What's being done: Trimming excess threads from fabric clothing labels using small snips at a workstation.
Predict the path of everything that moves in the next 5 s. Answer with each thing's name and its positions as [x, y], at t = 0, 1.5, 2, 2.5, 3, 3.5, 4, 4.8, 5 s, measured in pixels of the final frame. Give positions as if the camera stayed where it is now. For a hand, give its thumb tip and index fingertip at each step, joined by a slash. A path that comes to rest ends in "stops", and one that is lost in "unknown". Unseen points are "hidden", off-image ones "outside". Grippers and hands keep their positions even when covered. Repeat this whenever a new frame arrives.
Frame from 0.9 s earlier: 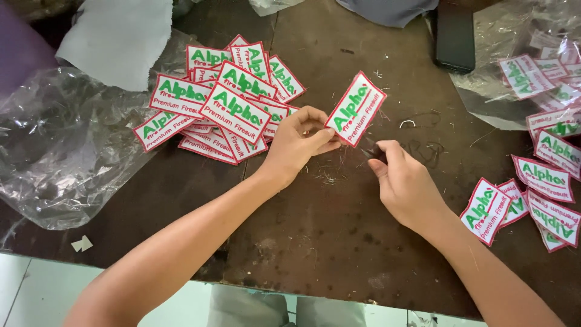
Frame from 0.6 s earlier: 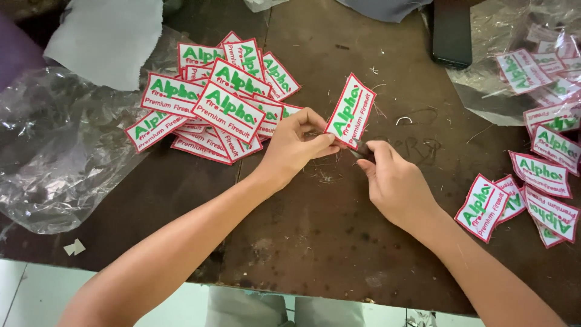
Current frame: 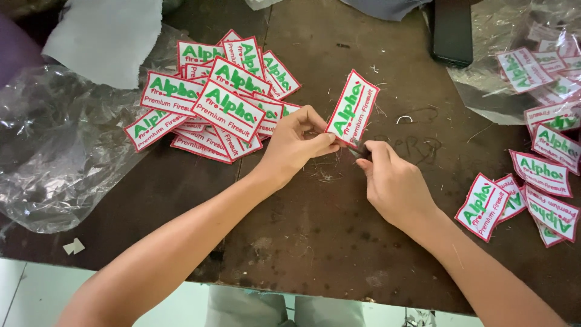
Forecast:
white Alpha fabric label with red border: [352, 109] [348, 109] [348, 112] [359, 145] [365, 138] [351, 115] [352, 119] stops
small dark thread snips: [362, 152] [362, 151] [360, 152] [399, 149] [409, 147] [378, 139] [371, 138] stops
left hand: [334, 136]/[329, 130] [331, 133]/[326, 131] [333, 135]/[328, 133] [330, 141]/[336, 134] [337, 131]/[351, 135] [337, 132]/[341, 116] [343, 144]/[348, 124] stops
right hand: [362, 161]/[368, 149] [362, 157]/[372, 147] [363, 154]/[371, 153] [370, 143]/[376, 147] [383, 135]/[385, 152] [380, 151]/[383, 127] [367, 154]/[382, 134] [366, 155]/[380, 141] [370, 155]/[373, 145]

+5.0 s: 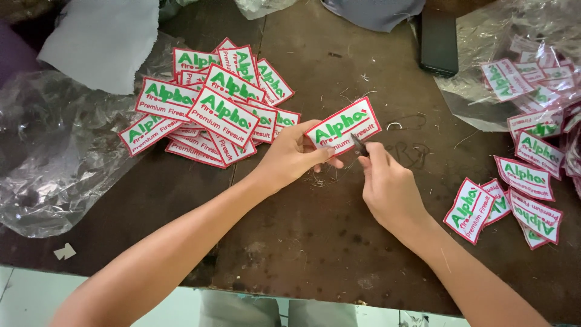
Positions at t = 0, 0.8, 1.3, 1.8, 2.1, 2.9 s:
left hand: [338, 152]/[340, 132] [334, 145]/[340, 132] [334, 141]/[342, 139] [329, 135]/[341, 138] [324, 138]/[334, 137] [337, 146]/[344, 146]
right hand: [363, 161]/[366, 151] [361, 159]/[377, 145] [356, 163]/[371, 153] [356, 161]/[374, 148] [350, 165]/[368, 153] [351, 163]/[369, 152]

